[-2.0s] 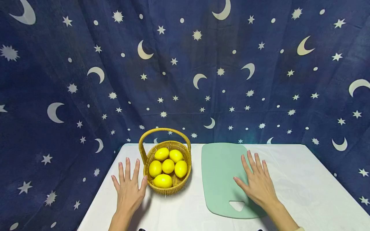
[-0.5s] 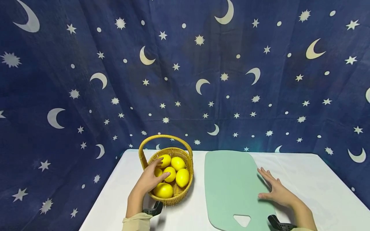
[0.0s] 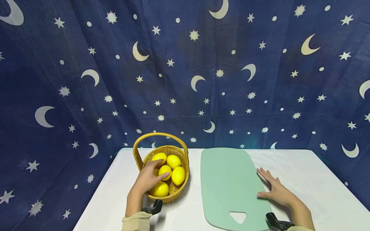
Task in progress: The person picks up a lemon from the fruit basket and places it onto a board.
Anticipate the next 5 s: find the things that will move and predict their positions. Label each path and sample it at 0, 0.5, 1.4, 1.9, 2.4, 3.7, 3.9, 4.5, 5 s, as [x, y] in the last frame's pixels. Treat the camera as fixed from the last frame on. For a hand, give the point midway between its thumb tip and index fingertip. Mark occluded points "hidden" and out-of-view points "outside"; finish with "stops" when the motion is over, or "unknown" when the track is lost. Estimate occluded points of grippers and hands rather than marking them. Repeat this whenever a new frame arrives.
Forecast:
yellow lemon: [165, 172] [165, 172] [165, 172] [165, 171] [165, 171] [171, 168] stops
left hand: [166, 168] [168, 170] [168, 171] [167, 170] [166, 170] [174, 167] [174, 167] [173, 168] [176, 167]

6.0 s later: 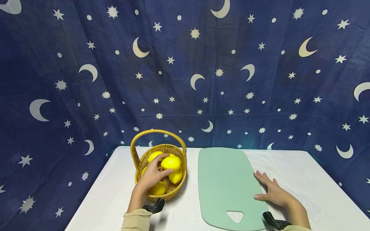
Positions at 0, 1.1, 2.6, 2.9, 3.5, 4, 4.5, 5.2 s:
yellow lemon: [171, 164] [192, 166] [208, 154] [208, 156] stops
left hand: [172, 163] [194, 166] [210, 154] [209, 157] stops

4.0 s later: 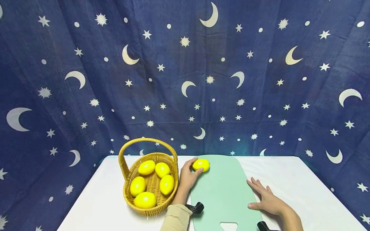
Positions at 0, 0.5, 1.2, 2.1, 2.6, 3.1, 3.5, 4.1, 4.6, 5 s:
left hand: [202, 164] [201, 164] [201, 164] [210, 165] [193, 174] [167, 179] [170, 183] [170, 179] [165, 180] [165, 178]

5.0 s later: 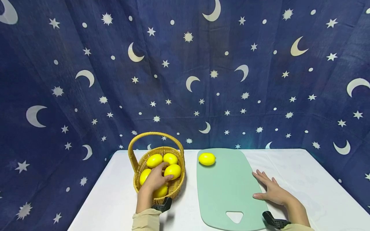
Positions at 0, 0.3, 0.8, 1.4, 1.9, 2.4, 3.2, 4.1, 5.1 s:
yellow lemon: [172, 172] [172, 171] [173, 171] [172, 171] [171, 170] [170, 168] [185, 173] [211, 171] [208, 171]
left hand: [172, 171] [172, 170] [174, 173] [173, 171] [171, 170] [169, 169] [186, 174] [211, 172] [207, 171]

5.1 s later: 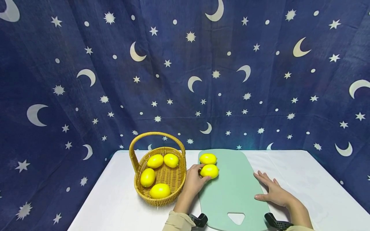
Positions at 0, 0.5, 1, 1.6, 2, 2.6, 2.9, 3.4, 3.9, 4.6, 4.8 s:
left hand: [209, 172] [209, 171] [209, 171] [208, 170] [209, 170] [211, 168] [208, 173] [179, 179] [167, 186] stops

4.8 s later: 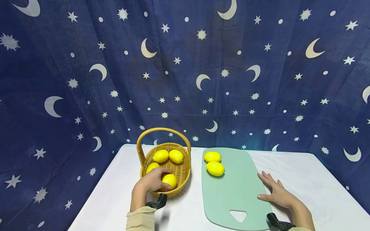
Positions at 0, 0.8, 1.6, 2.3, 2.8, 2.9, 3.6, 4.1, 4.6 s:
yellow lemon: [169, 182] [173, 177] [175, 175] [177, 172] [177, 170] [176, 169] [180, 166] [193, 168] [204, 173]
left hand: [174, 181] [177, 177] [176, 174] [177, 171] [177, 169] [177, 169] [180, 167] [193, 169] [205, 174]

